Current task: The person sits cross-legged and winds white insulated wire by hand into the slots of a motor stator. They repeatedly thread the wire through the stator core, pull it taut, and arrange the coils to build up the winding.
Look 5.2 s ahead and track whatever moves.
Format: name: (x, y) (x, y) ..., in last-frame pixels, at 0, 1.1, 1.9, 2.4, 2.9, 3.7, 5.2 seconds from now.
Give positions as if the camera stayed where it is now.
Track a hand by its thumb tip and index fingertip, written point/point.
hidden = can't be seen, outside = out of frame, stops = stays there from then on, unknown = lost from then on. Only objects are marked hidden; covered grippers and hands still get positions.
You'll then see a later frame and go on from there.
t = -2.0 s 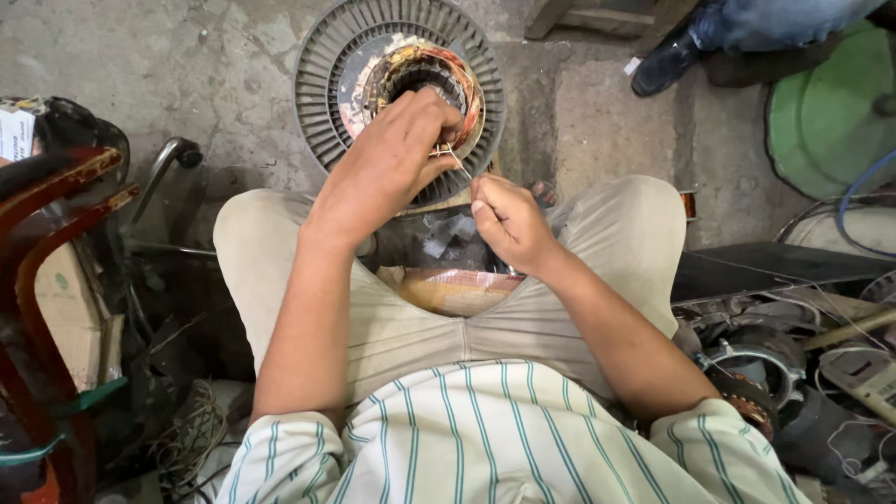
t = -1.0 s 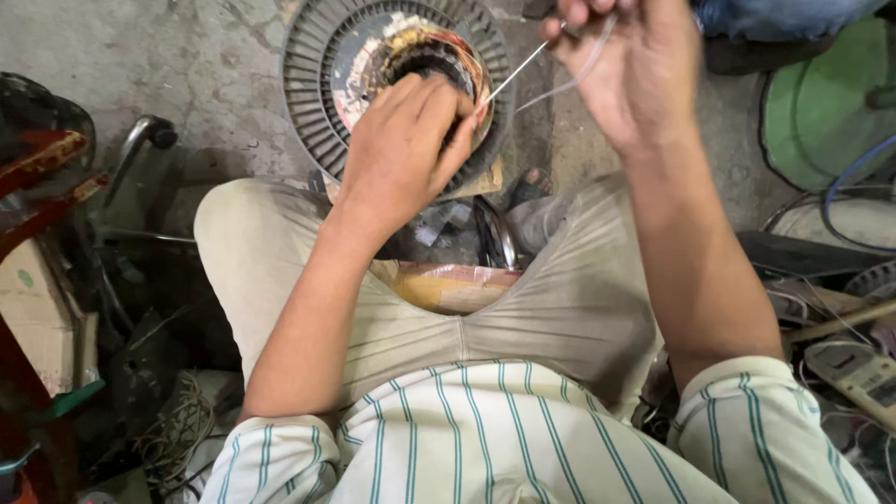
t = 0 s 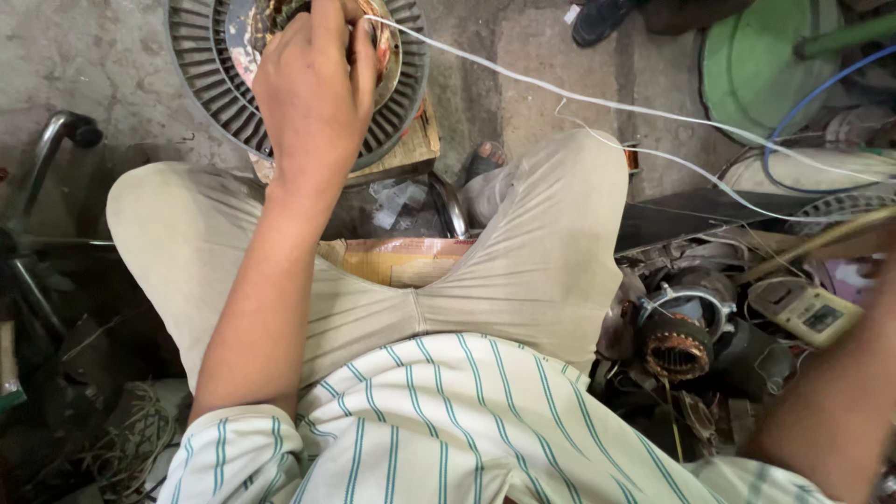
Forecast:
white insulated wire: (630, 108) (466, 127) (543, 112) (495, 122) (508, 113) (497, 106) (496, 115)
right hand: (727, 224)/(738, 234) (557, 121)/(574, 107) (643, 294)/(648, 275) (556, 221)/(570, 200) (567, 200)/(572, 180) (582, 178)/(597, 179) (601, 197)/(608, 191)

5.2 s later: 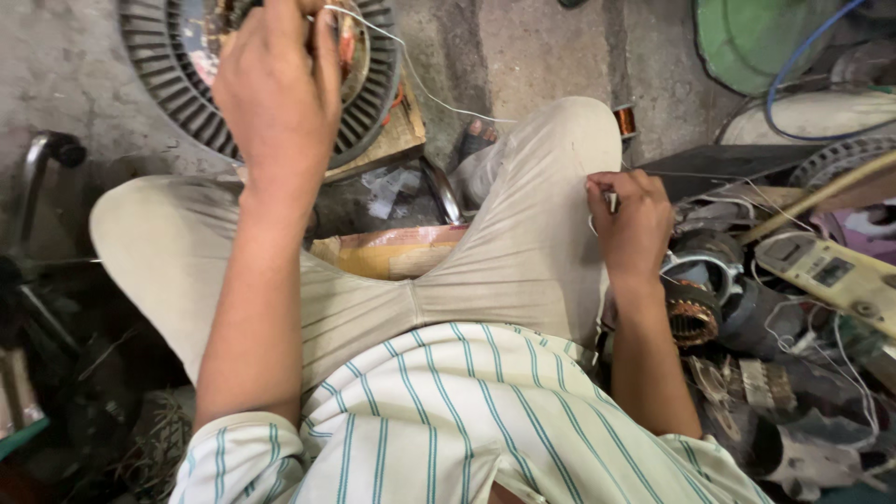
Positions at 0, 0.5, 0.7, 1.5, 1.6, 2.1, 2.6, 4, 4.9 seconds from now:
white insulated wire: (469, 113) (422, 94) (478, 112) (492, 127) (497, 122) (497, 158) (498, 162) (485, 172) (461, 171)
left hand: (314, 26)/(307, 23) (303, 34)/(294, 28) (306, 42)/(292, 44) (299, 41)/(287, 41) (301, 43)/(291, 40) (295, 44)/(288, 44) stops
right hand: (590, 185)/(596, 179) (430, 131)/(428, 118) (394, 136)/(390, 124) (382, 129)/(382, 121) (384, 133)/(379, 122) (367, 139)/(371, 131) (376, 130)/(383, 124) (361, 126)/(365, 117) (333, 111)/(356, 100)

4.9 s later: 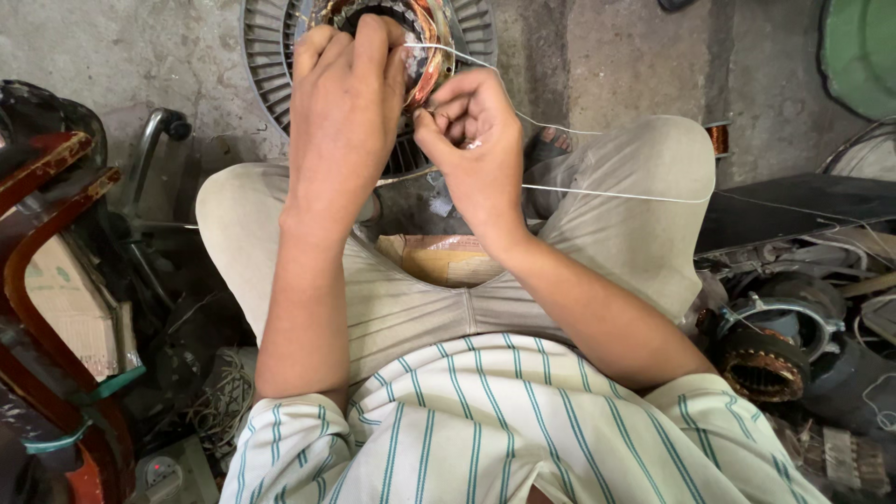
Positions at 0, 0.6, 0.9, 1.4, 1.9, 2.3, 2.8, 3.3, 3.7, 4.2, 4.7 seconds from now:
white insulated wire: (539, 188) (564, 183) (566, 178) (560, 184) (546, 178) (544, 176) (591, 185) (495, 170) (485, 168) (441, 156) (450, 125)
left hand: (394, 55)/(390, 54) (400, 55)/(390, 45) (398, 55)/(386, 41) (397, 54)/(384, 40) (396, 53)/(386, 42) (393, 53)/(383, 40) (391, 50)/(379, 38) (380, 50)/(366, 30) (379, 39)/(363, 29) (374, 33)/(360, 30) (372, 31)/(359, 35)
right hand: (418, 116)/(442, 107) (456, 135)/(462, 116) (456, 136)/(465, 129) (446, 137)/(455, 136) (428, 141)/(444, 144) (425, 134)/(435, 131) (411, 97)/(417, 75) (419, 59)/(424, 37) (416, 71)/(431, 59) (412, 65)/(425, 59) outside

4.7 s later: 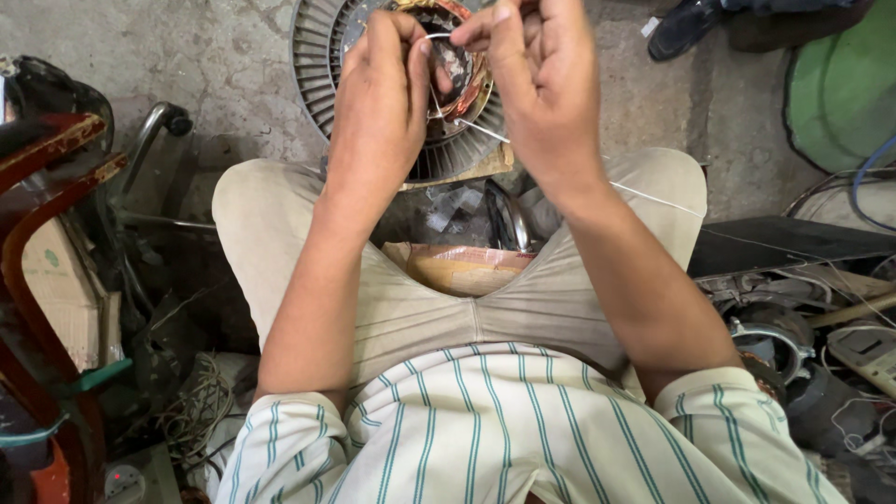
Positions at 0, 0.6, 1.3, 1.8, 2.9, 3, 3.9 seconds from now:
white insulated wire: (490, 133) (487, 130) (501, 131) (494, 106) (455, 131) (452, 157) (468, 153)
right hand: (491, 14)/(488, 11) (447, 95)/(455, 72) (439, 48)/(423, 39) (576, 92)/(560, 104) (457, 156)/(477, 157) (457, 196)/(474, 193) (648, 113)/(669, 99)

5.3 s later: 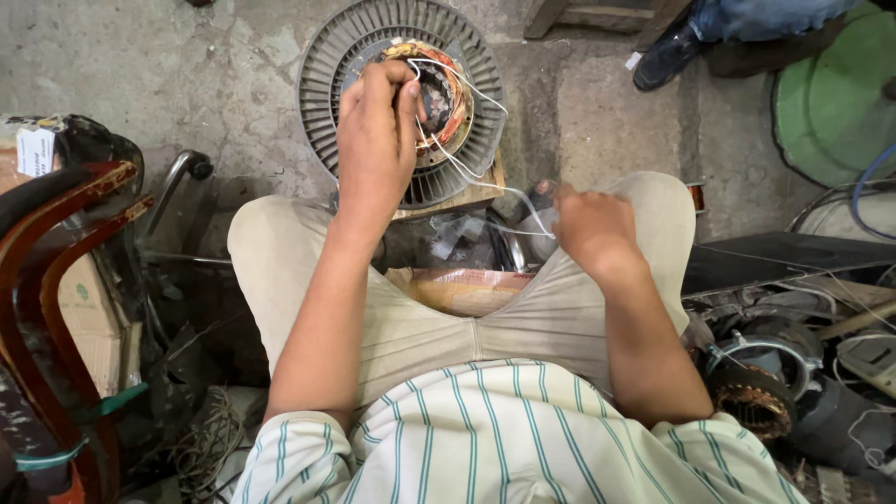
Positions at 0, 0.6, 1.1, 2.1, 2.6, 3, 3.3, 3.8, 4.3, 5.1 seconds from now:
white insulated wire: (504, 189) (531, 127) (563, 130) (484, 136) (489, 137) (469, 185) (454, 162) (442, 176) (464, 182) (469, 108)
left hand: (413, 83)/(409, 81) (414, 85)/(409, 82) (414, 81)/(411, 81) (414, 83)/(411, 87) (403, 79)/(400, 83) (407, 81)/(404, 81) (407, 83)/(403, 83) (412, 91)/(410, 92) (449, 117)/(445, 112) (432, 94)/(434, 90)
right hand: (557, 214)/(557, 193) (632, 125)/(645, 100) (656, 153)/(663, 114) (495, 134)/(500, 120) (521, 145)/(518, 153) (514, 243)/(513, 243) (481, 168)/(492, 158) (466, 237)/(470, 233) (487, 229)/(500, 226) (563, 64)/(555, 127)

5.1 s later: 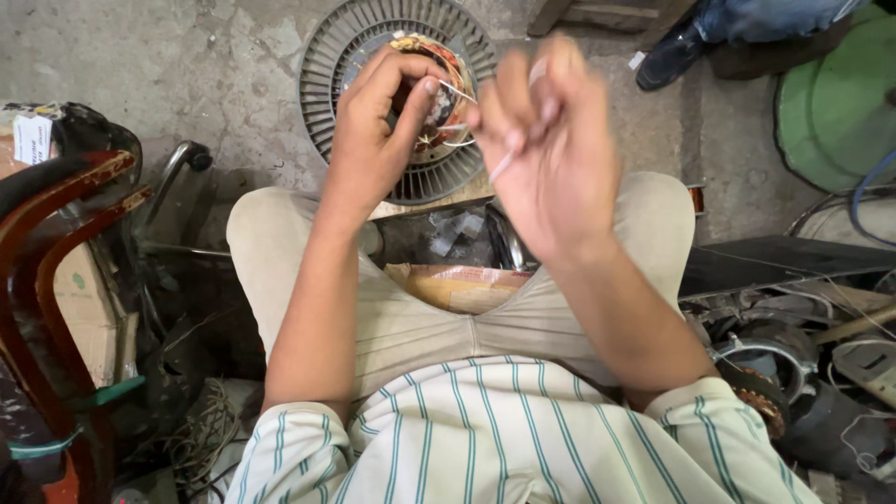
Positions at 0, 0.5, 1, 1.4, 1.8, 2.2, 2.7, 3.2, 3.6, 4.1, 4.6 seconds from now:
white insulated wire: (469, 99) (517, 218) (529, 256) (565, 245) (567, 298) (540, 287) (541, 282) (510, 189) (461, 116) (492, 197) (470, 159)
left hand: (432, 86)/(434, 82) (445, 111)/(442, 99) (455, 172)/(450, 145) (455, 171)/(462, 155) (464, 170)/(463, 155) (466, 170)/(464, 145) (451, 156)/(442, 117) (455, 160)/(434, 125) (457, 161)/(432, 118) (452, 154)/(425, 126) (449, 151)/(427, 122)
right hand: (564, 54)/(556, 118) (712, 248)/(717, 290) (620, 301)/(628, 325) (649, 238)/(659, 241) (468, 183)/(464, 177) (500, 178)/(484, 184) (479, 144)/(481, 160) (432, 12)/(441, 43) outside/(464, 18) (503, 119)/(505, 153) (511, 118)/(513, 144)

